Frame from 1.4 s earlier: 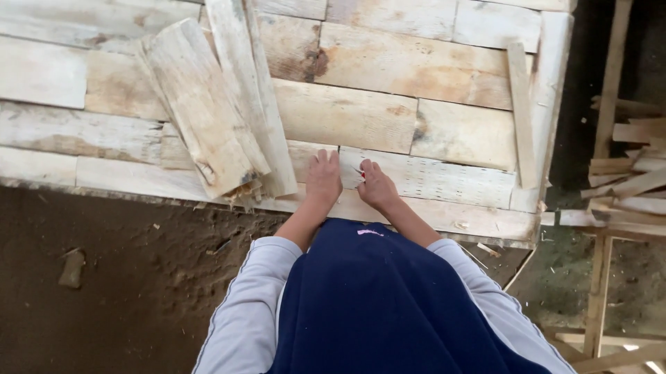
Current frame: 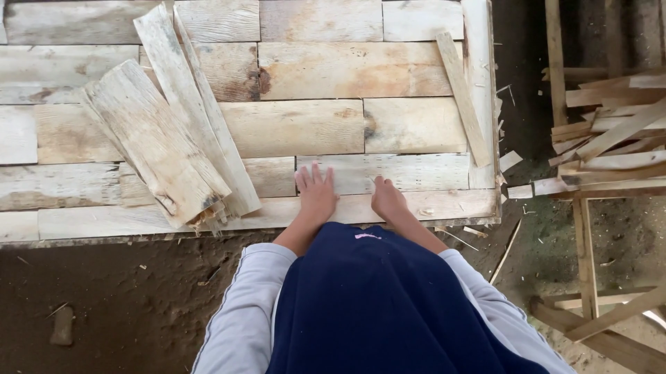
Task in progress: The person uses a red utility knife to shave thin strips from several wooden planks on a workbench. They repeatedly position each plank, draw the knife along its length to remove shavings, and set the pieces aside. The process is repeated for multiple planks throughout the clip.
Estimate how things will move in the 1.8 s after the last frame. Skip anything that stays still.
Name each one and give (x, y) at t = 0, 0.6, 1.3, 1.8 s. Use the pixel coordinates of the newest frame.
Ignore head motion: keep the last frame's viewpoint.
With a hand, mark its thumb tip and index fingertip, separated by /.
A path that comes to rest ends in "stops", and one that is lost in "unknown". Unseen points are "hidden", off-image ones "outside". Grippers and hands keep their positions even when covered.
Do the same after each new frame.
red utility knife: (375, 182) (441, 165) (490, 143) (439, 135)
narrow tan wooden strip: (463, 99) (463, 99) (463, 94) (403, 67)
left hand: (339, 196)/(329, 168) (383, 196)/(392, 172) (396, 183)/(401, 165) (372, 172)/(374, 152)
right hand: (378, 196)/(378, 189) (435, 174)/(442, 169) (480, 152)/(488, 147) (424, 137)/(427, 135)

